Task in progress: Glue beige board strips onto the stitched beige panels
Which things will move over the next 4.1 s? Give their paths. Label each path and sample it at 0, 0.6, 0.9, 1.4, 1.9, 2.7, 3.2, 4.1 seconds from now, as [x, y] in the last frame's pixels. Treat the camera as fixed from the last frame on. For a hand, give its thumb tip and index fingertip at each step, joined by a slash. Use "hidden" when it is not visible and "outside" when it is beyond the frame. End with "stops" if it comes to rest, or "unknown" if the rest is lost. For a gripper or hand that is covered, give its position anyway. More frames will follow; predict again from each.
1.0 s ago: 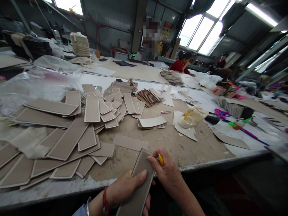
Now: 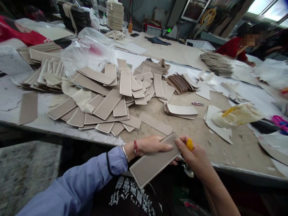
yellow-handled glue brush: [189, 156] [194, 161] [195, 162] [196, 163] [204, 159] [213, 127] [197, 112] [209, 150]
stitched beige panel with board strip: [156, 160] [164, 154] [165, 150] [164, 144] [168, 142] [167, 95] [169, 102] [169, 102]
stitched beige panel: [182, 109] [182, 109] [182, 109] [182, 109] [182, 109] [182, 109] [181, 109] [176, 134]
stack of stitched beige panels: [181, 113] [181, 113] [181, 113] [181, 113] [181, 113] [181, 113] [180, 112] [176, 137]
left hand: [175, 148]/[179, 151] [155, 167]/[158, 162] [155, 156]/[156, 155] [155, 141]/[156, 145] [161, 135]/[158, 143] [171, 94]/[165, 99] [169, 110]/[167, 105] [161, 135]/[159, 129]
right hand: [176, 141]/[177, 146] [188, 140]/[188, 145] [192, 140]/[191, 145] [196, 141]/[191, 145] [205, 140]/[199, 148] [213, 106]/[204, 113] [191, 111]/[192, 115] [192, 138]/[199, 143]

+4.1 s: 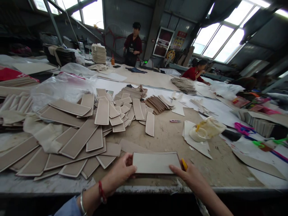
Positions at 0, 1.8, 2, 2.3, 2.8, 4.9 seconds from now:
yellow-handled glue brush: [189, 177] [226, 134] [235, 146] [187, 169] [193, 171] [151, 148]
stitched beige panel: [156, 163] [164, 161] stops
stack of stitched beige panels: [156, 166] [163, 162] stops
right hand: [171, 165]/[180, 169] [225, 130]/[225, 133] [240, 140]/[241, 146] [195, 167]/[193, 165] [195, 167]/[196, 168] [137, 158]/[137, 149]

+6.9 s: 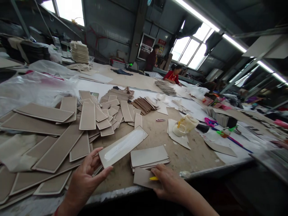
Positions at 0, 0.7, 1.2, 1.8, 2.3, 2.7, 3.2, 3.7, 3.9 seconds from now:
yellow-handled glue brush: [167, 176] [211, 176] [164, 153] [181, 176] [164, 175] [163, 174] stops
beige board strip: [148, 179] [181, 163] [146, 152] [157, 173] [143, 176] stops
stitched beige panel: [123, 147] [139, 182] [144, 179] [148, 176] [144, 177] stops
left hand: [109, 165]/[101, 150] [117, 205]/[118, 175] unknown
right hand: [159, 190]/[152, 178] [188, 171]/[184, 162] [154, 159]/[151, 153] [167, 179]/[159, 165] [152, 184]/[145, 170] stops

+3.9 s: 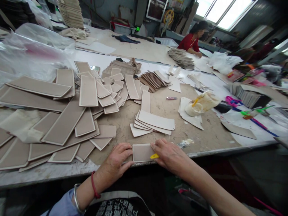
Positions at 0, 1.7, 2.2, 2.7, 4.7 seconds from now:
yellow-handled glue brush: [171, 150] [167, 148] [179, 142] [194, 175] [195, 157]
beige board strip: [149, 152] [143, 151] [150, 151] [158, 150] [156, 151]
stitched beige panel: [149, 152] [143, 151] [150, 151] [158, 151] [156, 152]
right hand: [158, 158]/[152, 148] [156, 160]/[156, 149] [155, 150]/[156, 148] [175, 164]/[171, 157] [183, 155]/[176, 145]

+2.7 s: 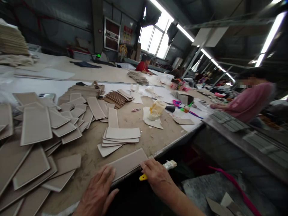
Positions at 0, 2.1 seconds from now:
yellow-handled glue brush: [158, 171] [156, 155]
right hand: [143, 169]/[139, 164] [148, 158]/[141, 152]

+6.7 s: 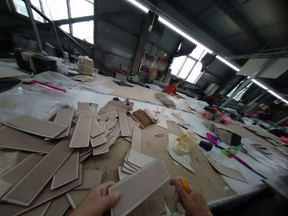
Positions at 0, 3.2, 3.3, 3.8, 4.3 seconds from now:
yellow-handled glue brush: [181, 191] [207, 174] [203, 182] [161, 209] [184, 205]
stitched beige panel: [142, 159] hidden [150, 196] [145, 201] [145, 201]
right hand: [174, 178]/[172, 190] [212, 168]/[211, 173] [211, 177]/[209, 181] [167, 205]/[166, 203] [185, 201]/[187, 201]

